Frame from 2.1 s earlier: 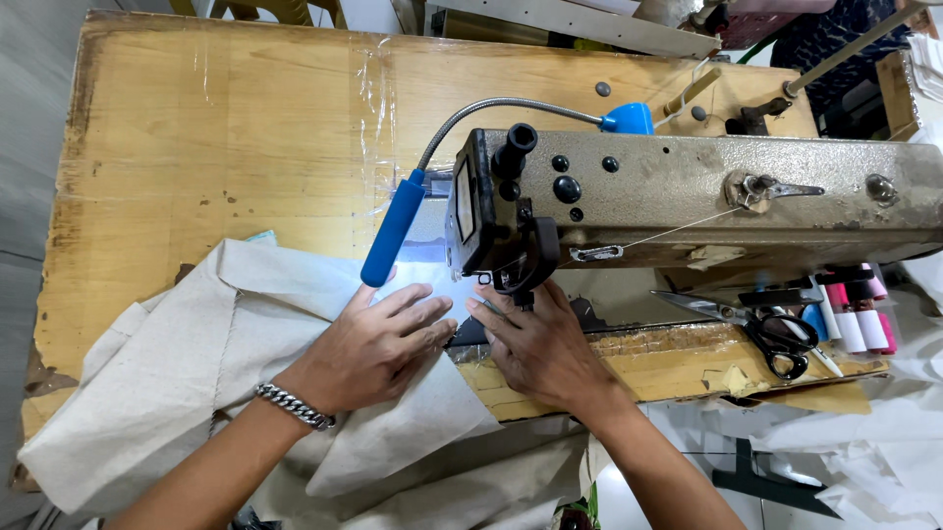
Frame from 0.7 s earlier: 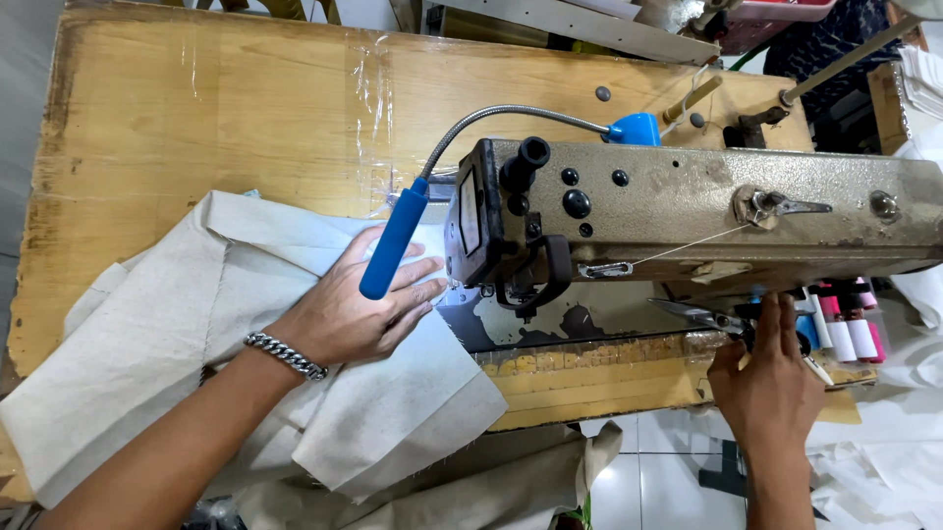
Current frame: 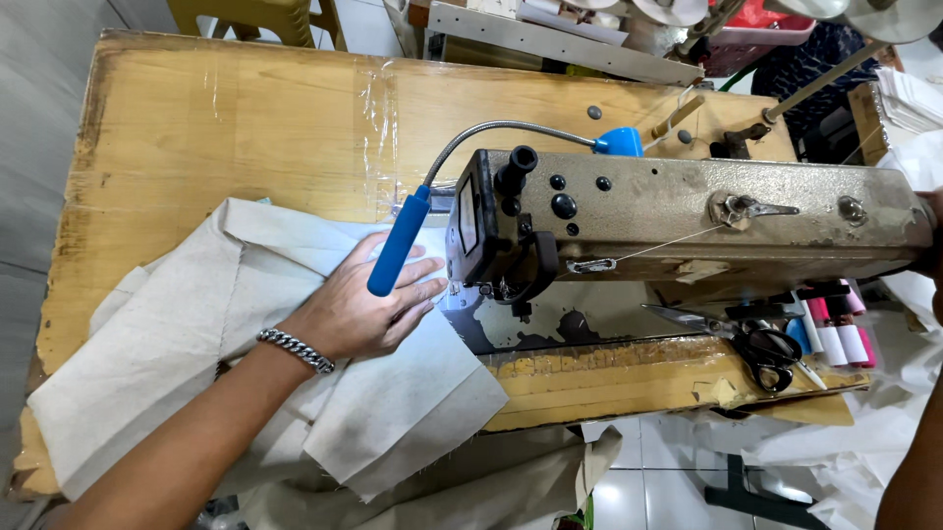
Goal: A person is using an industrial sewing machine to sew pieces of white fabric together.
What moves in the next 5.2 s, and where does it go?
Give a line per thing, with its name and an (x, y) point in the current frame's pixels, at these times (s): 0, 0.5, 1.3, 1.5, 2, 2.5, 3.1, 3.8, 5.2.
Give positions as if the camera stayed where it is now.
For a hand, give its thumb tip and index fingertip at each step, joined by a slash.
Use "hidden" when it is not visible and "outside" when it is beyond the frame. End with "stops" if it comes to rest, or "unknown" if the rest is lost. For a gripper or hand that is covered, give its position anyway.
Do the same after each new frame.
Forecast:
white fabric piece: (258, 346) (256, 347) (212, 391) (216, 392) (210, 392) (205, 391) (214, 394) (224, 372) (242, 363)
black-handled scissors: (737, 336) (737, 336) (728, 334) (729, 333) (586, 447) (488, 395) (624, 343) (649, 352) (649, 352)
white pen with blue cap: (806, 371) (806, 371) (806, 371) (806, 371) (806, 371) (806, 371) (806, 371) (761, 386) (767, 318)
left hand: (432, 304)/(444, 289) (422, 299)/(433, 283) (365, 256)/(360, 217) (369, 256)/(361, 241) (359, 251)/(351, 248) (356, 256)/(349, 247) (412, 449)/(413, 426) (376, 418)/(376, 403) (392, 412)/(366, 402)
right hand: (933, 266)/(907, 261) (838, 302)/(834, 338) (752, 375)/(757, 343) (751, 372)/(749, 328) (570, 494)/(587, 419) (485, 434)/(494, 418) (682, 401)/(638, 335) (767, 403)/(758, 373) (789, 335)/(781, 331)

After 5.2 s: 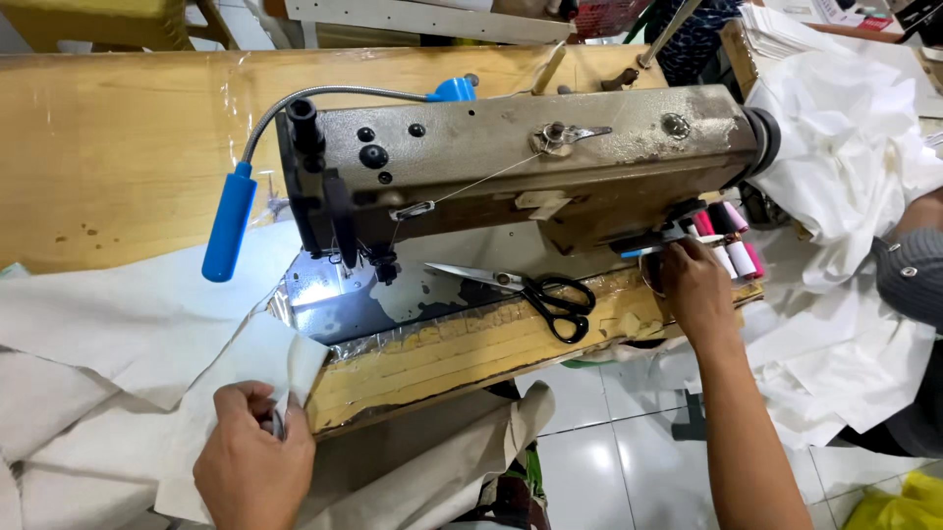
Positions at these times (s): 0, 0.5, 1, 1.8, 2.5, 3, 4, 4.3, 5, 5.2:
white fabric piece: (103, 383) (97, 403) (50, 430) (28, 437) (74, 405) (129, 272) stops
white pen with blue cap: (653, 249) (620, 248) stops
left hand: (292, 405)/(262, 400) (287, 399)/(260, 398) (283, 403)/(266, 408) (302, 426)/(303, 361) (298, 393)/(302, 346) (309, 341)/(340, 314) (322, 312)/(325, 317) stops
right hand: (674, 261)/(667, 259) (636, 261)/(636, 255) (367, 390)/(354, 369) (325, 419)/(310, 381) (411, 241)/(414, 235) (421, 239)/(433, 245) (393, 327)/(351, 315) (394, 333)/(351, 317) (389, 354)/(339, 326) (389, 353)/(339, 328)

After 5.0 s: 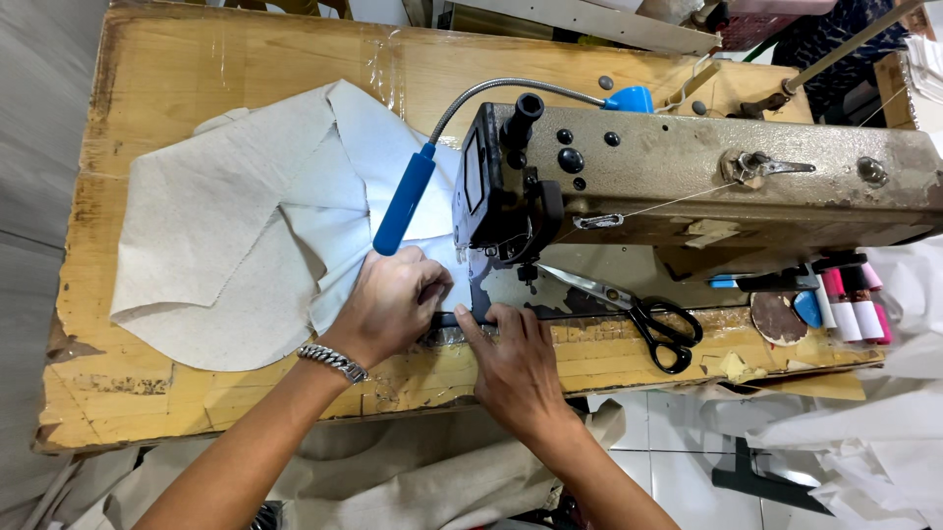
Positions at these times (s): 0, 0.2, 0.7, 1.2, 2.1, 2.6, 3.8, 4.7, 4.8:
white fabric piece: (283, 225) (282, 225) (284, 223) (285, 220) (284, 218) (284, 218) (283, 208) (282, 187) (281, 185)
left hand: (441, 289)/(440, 293) (438, 291)/(442, 297) (442, 278)/(443, 263) (443, 260)/(436, 261) (420, 291)/(452, 288) (411, 292)/(448, 288) (421, 293)/(450, 278) (409, 269)/(446, 254) (412, 264)/(446, 253)
right hand: (498, 344)/(456, 308) (499, 344)/(455, 310) (490, 342)/(463, 305) (488, 332)/(461, 296) (905, 247)/(869, 254) unknown

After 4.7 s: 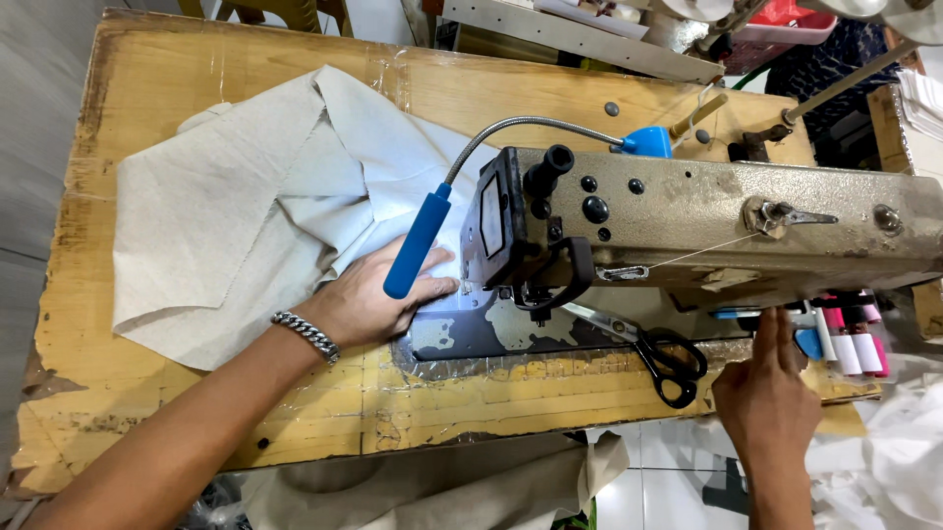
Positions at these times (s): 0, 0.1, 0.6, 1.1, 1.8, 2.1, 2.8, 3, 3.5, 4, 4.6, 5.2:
white fabric piece: (287, 213) (287, 213) (294, 211) (265, 201) (189, 221) (185, 230) (191, 257) (190, 257) (192, 255) (194, 243) (184, 256) (184, 257)
black-handled scissors: (641, 339) (641, 339) (641, 339) (641, 339) (534, 423) (491, 399) (470, 376) (474, 381) (470, 382) (464, 380) (410, 368) (418, 371)
left hand: (415, 298)/(455, 285) (420, 294)/(455, 284) (441, 282)/(449, 278) (414, 254)/(417, 248) (356, 317)/(358, 318) (349, 344)/(355, 334) (335, 382)/(333, 378) (335, 382)/(335, 376) (336, 381)/(334, 379) (339, 376)/(337, 376) (330, 382)/(331, 377) (331, 381)/(332, 375)
right hand: (744, 360)/(773, 308) (744, 364)/(767, 308) (913, 417)/(906, 421) (897, 296)/(884, 303) (530, 468)/(527, 429) (489, 435)/(496, 424) (482, 413)/(483, 396) (482, 417)/(483, 395) (482, 419)/(486, 400) (476, 419)/(488, 402) (431, 400)/(455, 385) (444, 406)/(459, 390)

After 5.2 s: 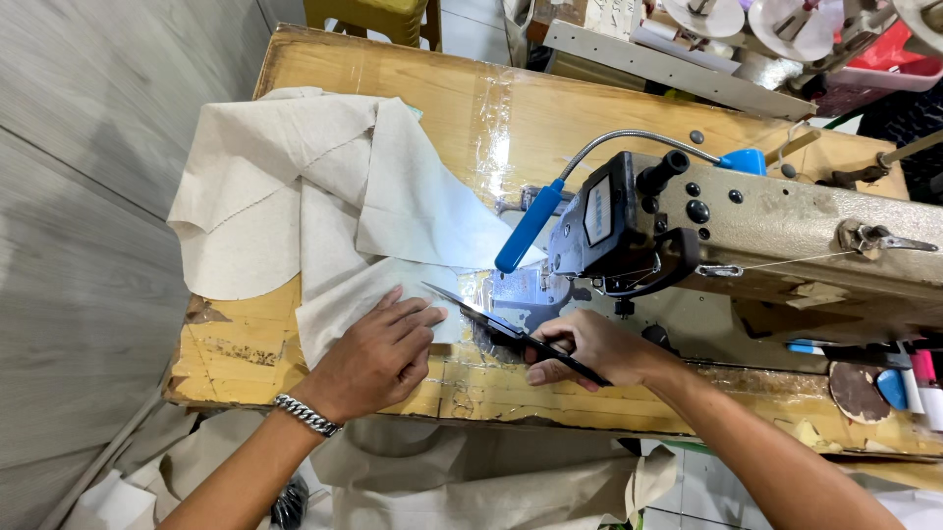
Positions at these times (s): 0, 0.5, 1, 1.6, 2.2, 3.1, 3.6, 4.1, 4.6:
white fabric piece: (329, 224) (329, 225) (328, 224) (332, 219) (331, 231) (352, 288) (356, 290) (369, 295) (371, 295)
black-handled scissors: (522, 339) (524, 344) (521, 341) (651, 379) (730, 355) (746, 375) stops
left hand: (427, 348)/(428, 343) (425, 347)/(426, 342) (427, 349)/(426, 344) (455, 295)/(452, 289) (435, 214)/(440, 220) (452, 326)/(459, 298) (461, 310)/(438, 335) (491, 359)/(470, 364) (508, 354)/(484, 341)
right hand: (526, 385)/(538, 374) (528, 387)/(541, 380) (522, 385)/(535, 377) (649, 466)/(644, 372) (711, 401)/(706, 356) (443, 345)/(452, 358) (512, 405)/(545, 347) (535, 370)/(536, 354) (534, 380)/(527, 369)

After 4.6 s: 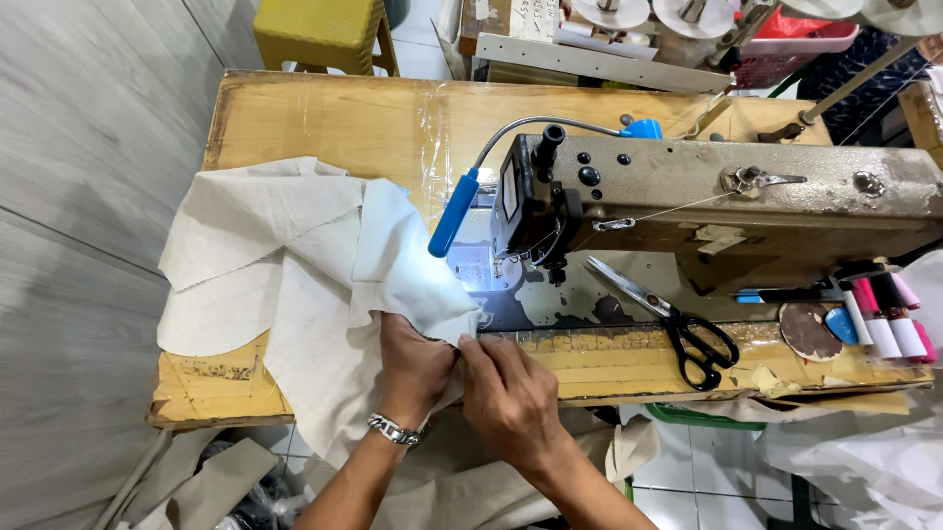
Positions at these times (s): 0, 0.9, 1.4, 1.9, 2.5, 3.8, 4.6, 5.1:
white fabric piece: (317, 291) (309, 287) (308, 290) (308, 291) (308, 293) (304, 289) (276, 314) (220, 336)
left hand: (459, 334)/(436, 325) (432, 313)/(406, 292) (407, 321)/(400, 328) (413, 323)/(402, 315) (429, 329)/(431, 297) (456, 343)/(445, 300) (425, 374)/(403, 366) (225, 338)/(214, 340)
right hand: (471, 346)/(462, 337) (468, 307)/(463, 314) (465, 303)/(464, 314) (460, 333)/(452, 339) (438, 343)/(436, 345) (417, 293)/(413, 308) (374, 285)/(319, 250) (331, 395)/(320, 346)

